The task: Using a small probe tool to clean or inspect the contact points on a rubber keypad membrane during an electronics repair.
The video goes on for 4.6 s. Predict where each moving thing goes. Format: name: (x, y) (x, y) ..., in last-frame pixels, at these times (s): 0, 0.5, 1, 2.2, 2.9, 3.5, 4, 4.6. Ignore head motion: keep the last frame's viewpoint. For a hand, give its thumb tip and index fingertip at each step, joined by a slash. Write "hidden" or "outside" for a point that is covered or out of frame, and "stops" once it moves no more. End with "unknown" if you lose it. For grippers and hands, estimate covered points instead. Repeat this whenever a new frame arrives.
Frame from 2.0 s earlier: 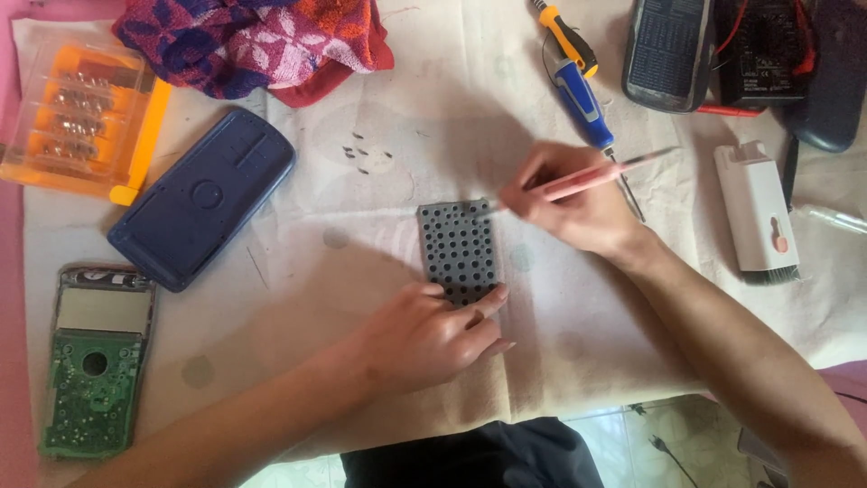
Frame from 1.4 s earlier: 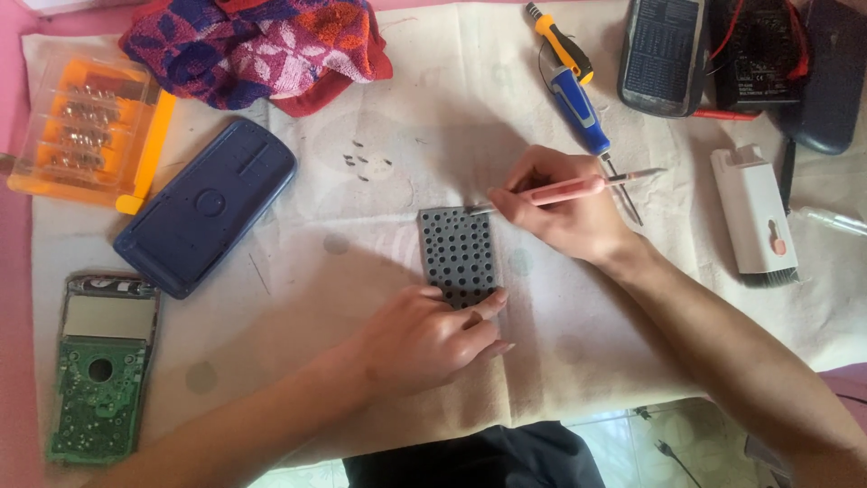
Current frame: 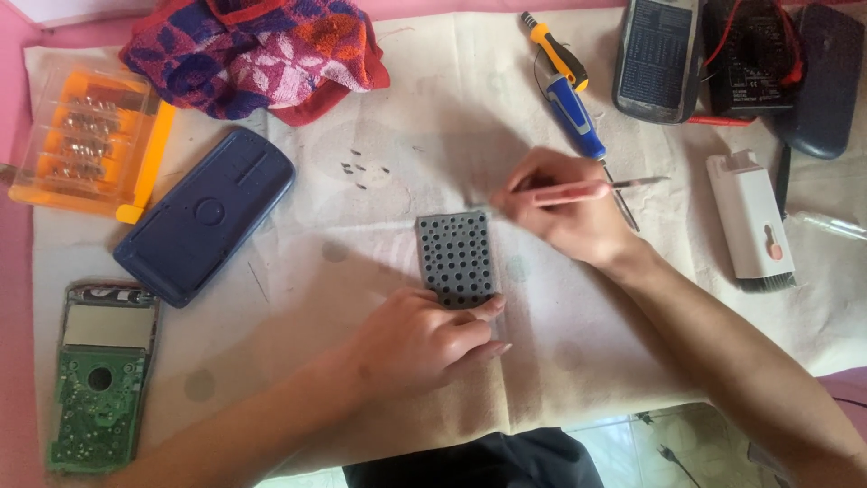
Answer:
pink double-ended probe tool: (569, 194) (579, 192) (587, 192) (587, 189) (585, 200) (516, 245) (513, 246) (540, 218)
left hand: (495, 340)/(468, 345) (501, 340)/(462, 340) (499, 340)/(462, 343) (498, 341)/(459, 345) (509, 364)/(468, 358) (480, 308)/(486, 305) (482, 309)/(486, 304) (490, 320)/(472, 307)
right hand: (498, 200)/(507, 198) (510, 212)/(525, 217) (514, 203)/(530, 209) (511, 191)/(524, 197) (513, 200)/(520, 194) (461, 254)/(468, 245) (459, 258)/(461, 247) (480, 222)/(478, 201)

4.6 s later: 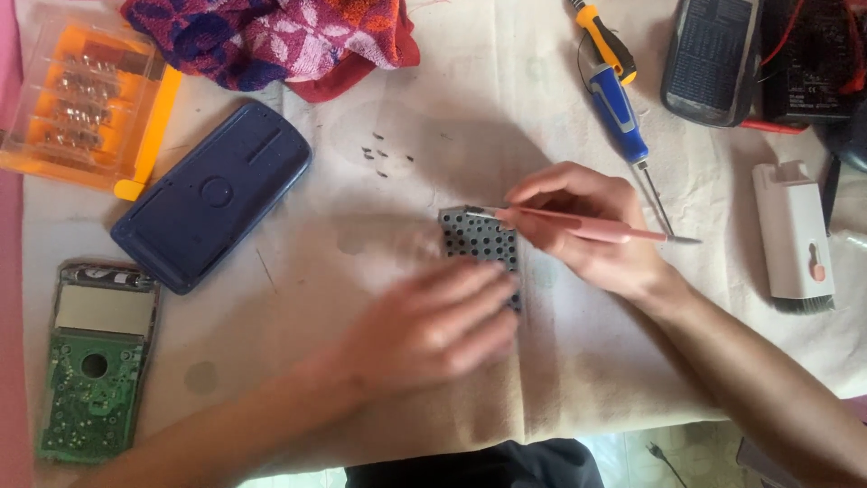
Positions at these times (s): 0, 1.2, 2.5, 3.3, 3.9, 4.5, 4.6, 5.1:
pink double-ended probe tool: (580, 225) (557, 255) (577, 244) (606, 231) (612, 240) (603, 247) (607, 247) (547, 267)
left hand: (520, 334)/(500, 317) (455, 281)/(411, 237) (462, 276)/(463, 205) (460, 278)/(455, 214) stops
right hand: (512, 224)/(512, 201) (490, 253)/(487, 244) (504, 244)/(505, 244) (526, 234)/(534, 236) (537, 237)/(539, 239) (525, 244)/(535, 249) (536, 242)/(536, 247) (486, 264)/(480, 253)

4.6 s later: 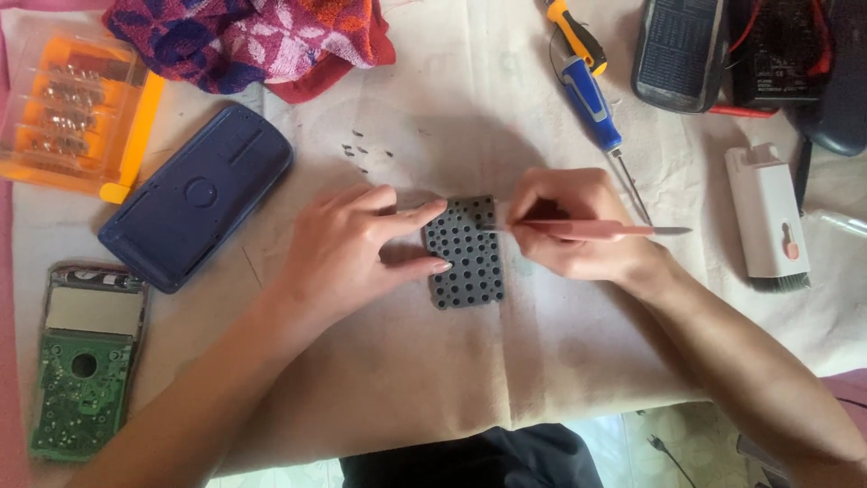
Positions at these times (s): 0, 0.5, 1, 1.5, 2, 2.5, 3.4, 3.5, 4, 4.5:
pink double-ended probe tool: (583, 230) (525, 252) (561, 228) (594, 213) (594, 214) (584, 222) (607, 211) (618, 199) (556, 227) (526, 250)
left hand: (442, 265)/(438, 206) (443, 267)/(438, 207) (442, 266)/(438, 206) (444, 267)/(436, 205) (444, 265)/(437, 206) (442, 265)/(437, 204) (446, 273)/(438, 192) (445, 278)/(436, 193) (443, 291)/(436, 196) (441, 288)/(433, 211)
right hand: (515, 229)/(515, 234) (467, 252)/(460, 241) (489, 233)/(490, 230) (523, 218)/(524, 223) (518, 223)/(520, 220) (505, 235)/(511, 229) (527, 216)/(524, 212) (554, 202)/(537, 189) (485, 239)/(489, 235) (463, 256)/(459, 240)

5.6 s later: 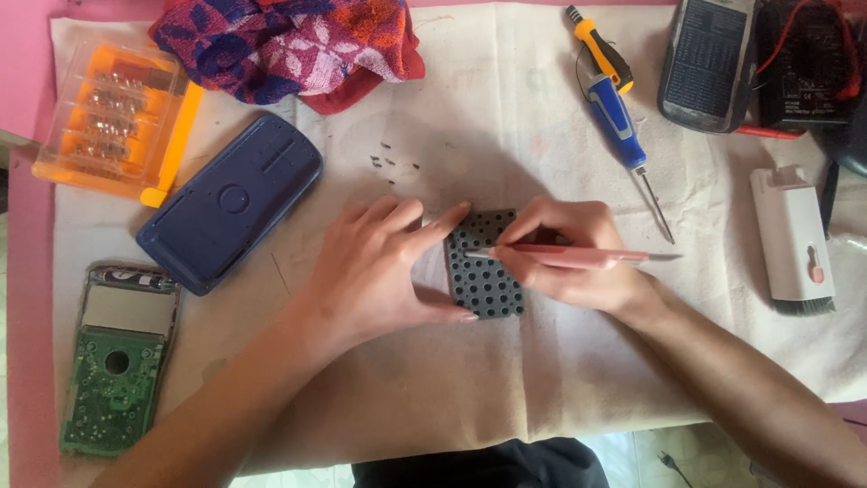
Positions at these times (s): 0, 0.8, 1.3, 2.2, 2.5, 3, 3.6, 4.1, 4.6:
pink double-ended probe tool: (572, 256) (554, 264) (545, 269) (545, 272) (543, 273) (545, 269) (565, 258) stops
left hand: (471, 323)/(463, 214) (468, 325)/(451, 226) (470, 328)/(455, 227) (467, 326)/(455, 228) (469, 329)/(450, 233) (469, 327)/(454, 229) (465, 345)/(459, 217) (467, 336)/(460, 221) (471, 285)/(455, 216)
right hand: (495, 262)/(499, 247) (483, 271)/(482, 248) (477, 272)/(476, 257) (475, 269)/(473, 259) (473, 271)/(470, 261) (478, 267)/(474, 260) (493, 257)/(494, 241) (496, 249)/(502, 240) (496, 253)/(499, 247)

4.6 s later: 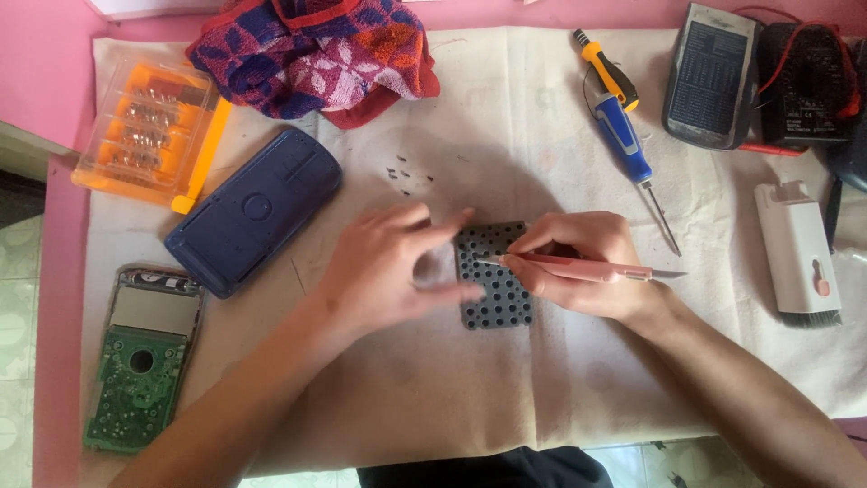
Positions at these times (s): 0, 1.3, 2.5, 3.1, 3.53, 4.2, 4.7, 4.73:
pink double-ended probe tool: (578, 268) (550, 285) (546, 275) (552, 266) (544, 277) (547, 275) (567, 263) (563, 266)
left hand: (482, 292)/(467, 226) (451, 235)/(450, 227) (449, 236)/(446, 227) (471, 312)/(459, 240) (466, 315)/(451, 249) (475, 314)/(453, 246) (474, 315)/(465, 236) (474, 315)/(463, 237)
right hand: (507, 261)/(510, 255) (480, 281)/(481, 268) (481, 272)/(483, 261) (488, 264)/(496, 255) (481, 269)/(487, 259) (481, 271)/(483, 263) (496, 260)/(505, 253) (495, 261)/(504, 253)

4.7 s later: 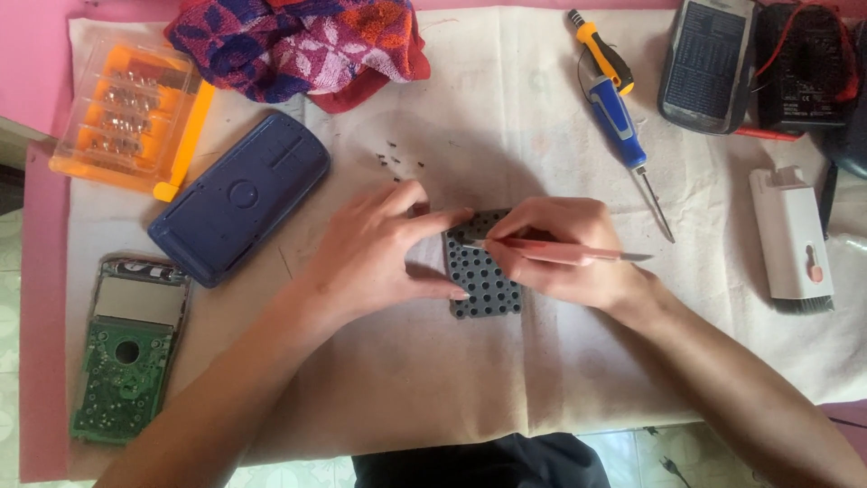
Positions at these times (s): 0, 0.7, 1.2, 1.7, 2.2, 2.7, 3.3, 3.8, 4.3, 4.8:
pink double-ended probe tool: (555, 252) (556, 254) (559, 253) (547, 259) (594, 225) (577, 229) (606, 225) (607, 225) (591, 225) (616, 214)
right hand: (487, 247)/(495, 240) (489, 245)/(493, 242) (490, 249)/(495, 245) (480, 254)/(485, 246) (517, 221)/(527, 214) (507, 234)/(513, 228) (532, 234)/(537, 230) (535, 228)/(536, 225) (520, 234)/(527, 232) (538, 223)/(549, 227)

